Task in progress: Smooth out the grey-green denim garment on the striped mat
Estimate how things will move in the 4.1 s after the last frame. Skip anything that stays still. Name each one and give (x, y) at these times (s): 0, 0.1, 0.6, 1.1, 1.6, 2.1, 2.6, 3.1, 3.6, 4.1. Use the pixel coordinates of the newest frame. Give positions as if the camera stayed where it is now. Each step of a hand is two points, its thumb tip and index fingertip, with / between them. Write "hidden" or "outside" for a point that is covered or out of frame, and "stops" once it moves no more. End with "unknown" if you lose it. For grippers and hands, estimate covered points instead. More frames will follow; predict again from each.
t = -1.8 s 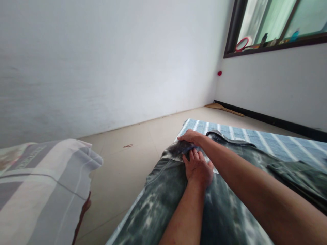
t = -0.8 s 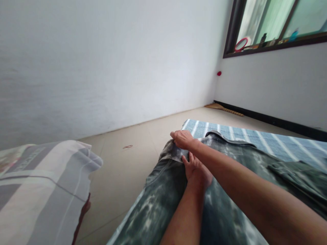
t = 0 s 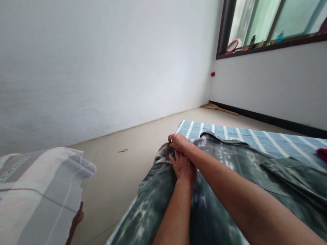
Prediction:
grey-green denim jacket: (209, 201) (210, 201) (211, 201) (212, 202) (209, 204) (215, 200) (217, 200) (216, 198) (215, 199) (218, 198)
left hand: (190, 159)/(186, 148) (189, 159)/(183, 148) (194, 159)/(182, 152) (195, 159)/(181, 152) (193, 159)/(180, 150) (196, 158)/(181, 151) (195, 159)/(180, 151) stops
right hand: (168, 145)/(170, 142) (168, 146)/(170, 143) (176, 145)/(178, 142) (176, 145)/(178, 143) (174, 144)/(175, 143) (189, 142)/(191, 140) (190, 148)/(190, 149) (189, 151)/(188, 145) (192, 153)/(194, 144) (190, 155)/(192, 146)

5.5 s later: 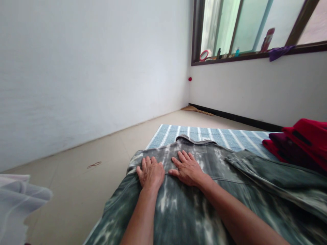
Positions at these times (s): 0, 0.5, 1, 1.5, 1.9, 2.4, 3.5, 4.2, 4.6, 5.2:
left hand: (159, 163)/(153, 159) (166, 163)/(164, 157) unknown
right hand: (168, 171)/(172, 158) (168, 171)/(172, 158) (170, 170)/(174, 157) (173, 167)/(178, 155) (166, 170)/(169, 165) (169, 168)/(175, 162) (164, 172)/(166, 167) (160, 178)/(160, 166) (159, 180)/(161, 166) (161, 181)/(168, 164)

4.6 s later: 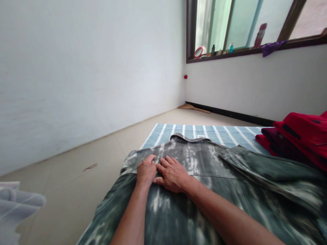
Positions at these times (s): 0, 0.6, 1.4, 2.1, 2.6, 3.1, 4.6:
left hand: (151, 162)/(157, 156) (157, 164)/(158, 158) (163, 164)/(157, 157) stops
right hand: (152, 181)/(155, 166) (154, 182)/(162, 164) (166, 164)/(167, 167) (160, 171)/(165, 162) (160, 173)/(168, 160) (161, 175)/(170, 159) (162, 176)/(171, 159)

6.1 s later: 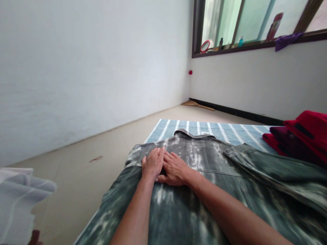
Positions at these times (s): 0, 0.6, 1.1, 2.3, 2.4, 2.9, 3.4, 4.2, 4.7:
left hand: (163, 150)/(162, 149) (165, 152)/(162, 151) (164, 154)/(163, 151) (170, 158)/(165, 150) (170, 158)/(165, 150) (170, 159)/(166, 150) (173, 160)/(170, 153) stops
right hand: (153, 180)/(152, 156) (155, 185)/(151, 160) (169, 157)/(164, 161) (166, 167)/(173, 153) (166, 168)/(173, 153) (166, 171)/(176, 153) (167, 173)/(177, 156) (167, 175)/(172, 170) (166, 177)/(168, 162)

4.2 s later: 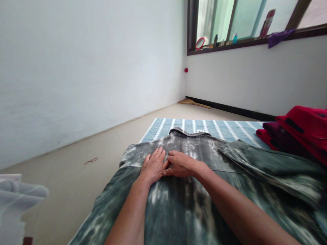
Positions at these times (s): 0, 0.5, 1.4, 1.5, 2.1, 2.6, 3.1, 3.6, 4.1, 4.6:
left hand: (167, 161)/(165, 152) (167, 161)/(165, 152) (162, 165)/(166, 152) (162, 165)/(165, 152) (162, 165)/(166, 152) (166, 162)/(166, 152) (166, 162)/(166, 152) (164, 163)/(165, 152) (164, 158)/(167, 154) (163, 159)/(167, 156)
right hand: (162, 175)/(168, 170) (161, 178)/(163, 162) (162, 162)/(165, 161) (162, 163)/(165, 160) (160, 162)/(166, 161) (159, 163)/(162, 156) (157, 164)/(162, 154) (157, 163)/(163, 156) (158, 162)/(165, 160) (158, 163)/(164, 159)

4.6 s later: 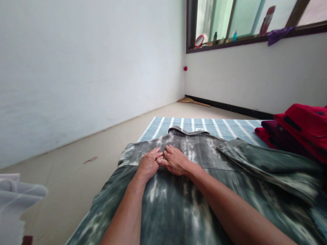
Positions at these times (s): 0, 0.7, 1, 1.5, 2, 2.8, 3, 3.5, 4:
right hand: (156, 162)/(163, 157) (156, 162)/(163, 157) (157, 162)/(163, 157) (152, 161)/(155, 157) (153, 162)/(157, 159) (153, 165)/(157, 156) (153, 165)/(158, 155) (153, 169)/(158, 153) (154, 171)/(159, 153)

